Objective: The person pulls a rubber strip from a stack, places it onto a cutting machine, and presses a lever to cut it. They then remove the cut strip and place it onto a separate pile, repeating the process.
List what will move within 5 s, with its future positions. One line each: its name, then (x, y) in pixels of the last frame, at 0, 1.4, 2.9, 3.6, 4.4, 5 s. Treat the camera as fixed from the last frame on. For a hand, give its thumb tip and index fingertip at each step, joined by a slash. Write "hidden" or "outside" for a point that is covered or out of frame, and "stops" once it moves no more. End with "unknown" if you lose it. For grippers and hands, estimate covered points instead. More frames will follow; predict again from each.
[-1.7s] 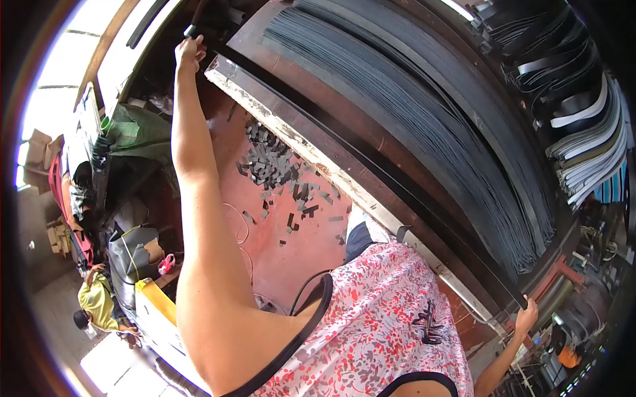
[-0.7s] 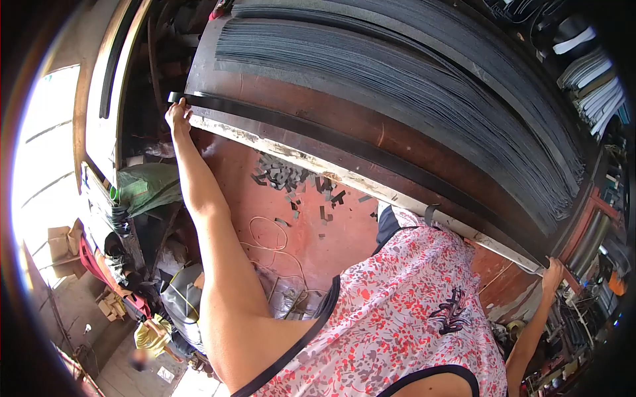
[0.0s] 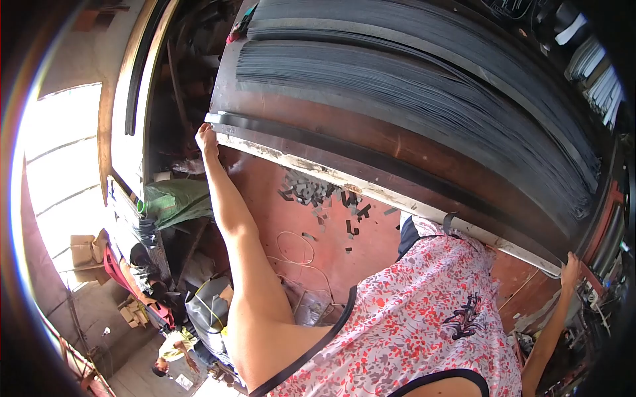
long black rubber strip: (397, 168) (478, 191) (499, 189) (496, 216) stops
long black rubber strip: hidden hidden hidden (596, 105) (601, 136) (573, 139)
left hand: (212, 131)/(207, 123) (425, 184)/(440, 160) (561, 245)/(566, 243) (564, 233)/(568, 230) unknown
right hand: (566, 266)/(572, 252) (560, 260)/(570, 249) (562, 252)/(567, 250) (615, 172)/(617, 167) unknown

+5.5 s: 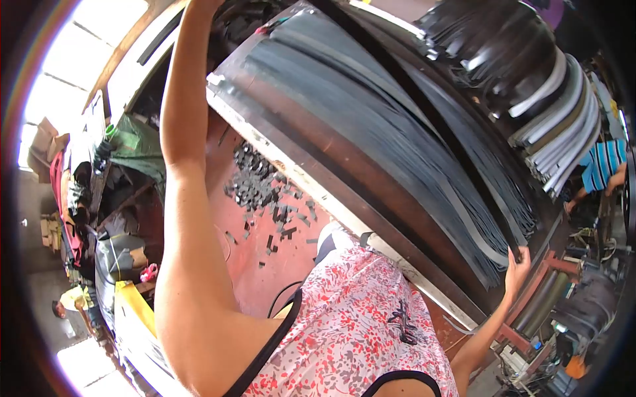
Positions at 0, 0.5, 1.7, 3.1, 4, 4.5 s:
long black rubber strip: (417, 161) (315, 145) (321, 156) (399, 228) (417, 233) (385, 207)

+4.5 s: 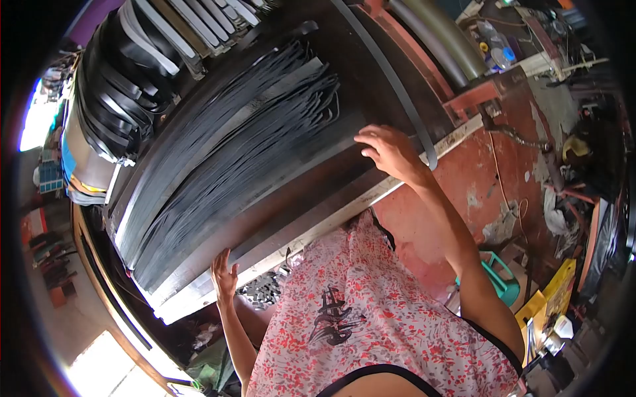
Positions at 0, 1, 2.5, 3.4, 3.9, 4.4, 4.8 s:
long black rubber strip: (278, 220) (267, 248) (267, 248) (267, 248) (267, 248) (267, 248) hidden
long black rubber strip: hidden (196, 98) (124, 138) (103, 269) (108, 310) (175, 313) (184, 301)
left hand: (236, 264)/(227, 250) (231, 276)/(228, 269) outside unknown
right hand: (365, 148)/(360, 139) (323, 28)/(320, 19) unknown

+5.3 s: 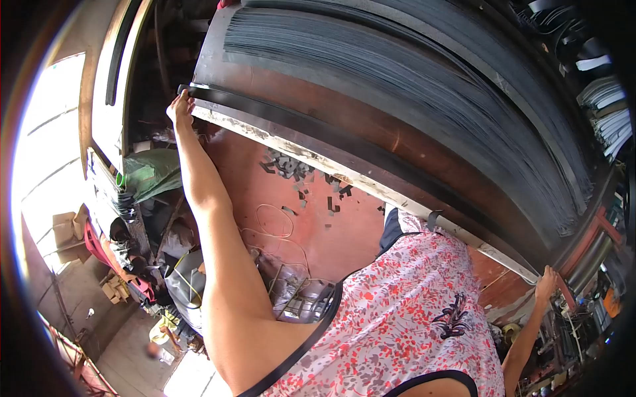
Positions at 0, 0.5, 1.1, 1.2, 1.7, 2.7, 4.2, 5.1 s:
long black rubber strip: (386, 160) (425, 186) (467, 201) (468, 202) (507, 221) (511, 218) (497, 211) (495, 207)
left hand: (186, 89)/(186, 93) (340, 148)/(357, 121) (321, 133)/(331, 115) (307, 128)/(321, 105) (502, 212)/(514, 212) (496, 208)/(506, 210) (501, 218)/(511, 221) (504, 217)/(514, 218)
right hand: (543, 278)/(548, 266) (540, 275)/(546, 263) (536, 266)/(545, 254) (536, 263)/(544, 251) (534, 266)/(534, 264) (528, 250)/(536, 250) (524, 249)/(530, 248) (517, 241)/(527, 238)

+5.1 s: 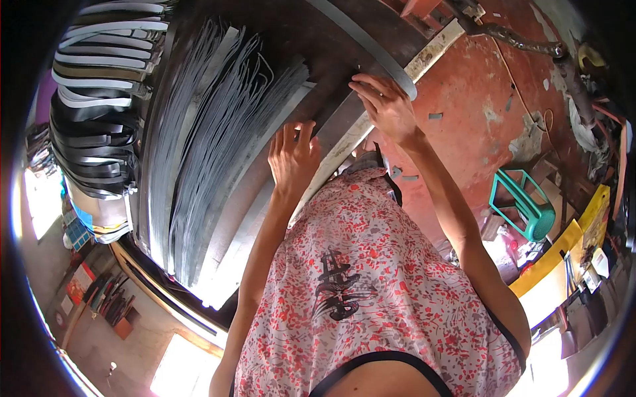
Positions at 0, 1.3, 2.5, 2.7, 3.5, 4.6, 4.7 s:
long black rubber strip: (271, 182) (272, 178) (262, 200) (265, 198) (261, 206) (244, 239) (244, 240)
left hand: (313, 138)/(311, 124) (335, 106)/(331, 95) (292, 168)/(288, 162) (297, 166)/(292, 158) (255, 230)/(247, 219) (214, 295)/(209, 287) (214, 296)/(209, 289)
right hand: (366, 97)/(355, 84) (359, 107)/(344, 90) (363, 101)/(342, 84) (332, 128)/(309, 116) (340, 120)/(322, 111) (414, 56)/(392, 41) (415, 55)/(393, 41)

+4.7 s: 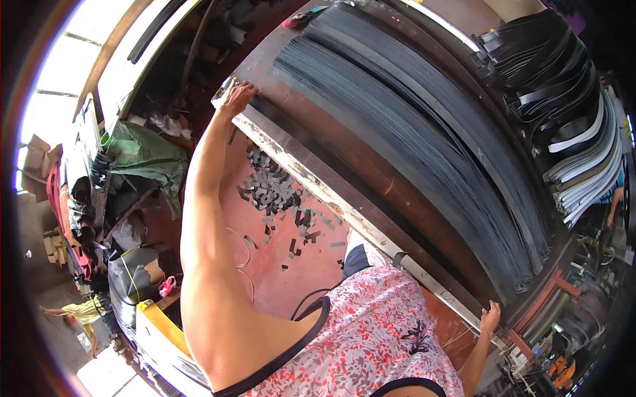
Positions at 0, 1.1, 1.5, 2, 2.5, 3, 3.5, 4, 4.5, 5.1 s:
long black rubber strip: (370, 193) (366, 203) (368, 206) (363, 210) (379, 226) (391, 226) (406, 254) stops
left hand: (242, 99)/(254, 93) (237, 94)/(247, 89) (245, 105)/(257, 98) (248, 106)/(259, 100) (327, 180)/(355, 160) (366, 205)/(391, 198) (390, 231)/(415, 212) (466, 275)/(477, 268) (502, 284)/(509, 281) (506, 274)/(511, 275)
right hand: (483, 312)/(491, 300) (483, 316)/(491, 304) (483, 316)/(490, 304) (482, 316)/(490, 304) (463, 300)/(478, 280) (452, 282)/(460, 275) (484, 299)/(492, 291) (534, 315)/(536, 312) (531, 290)/(533, 288) (528, 285)/(532, 283)

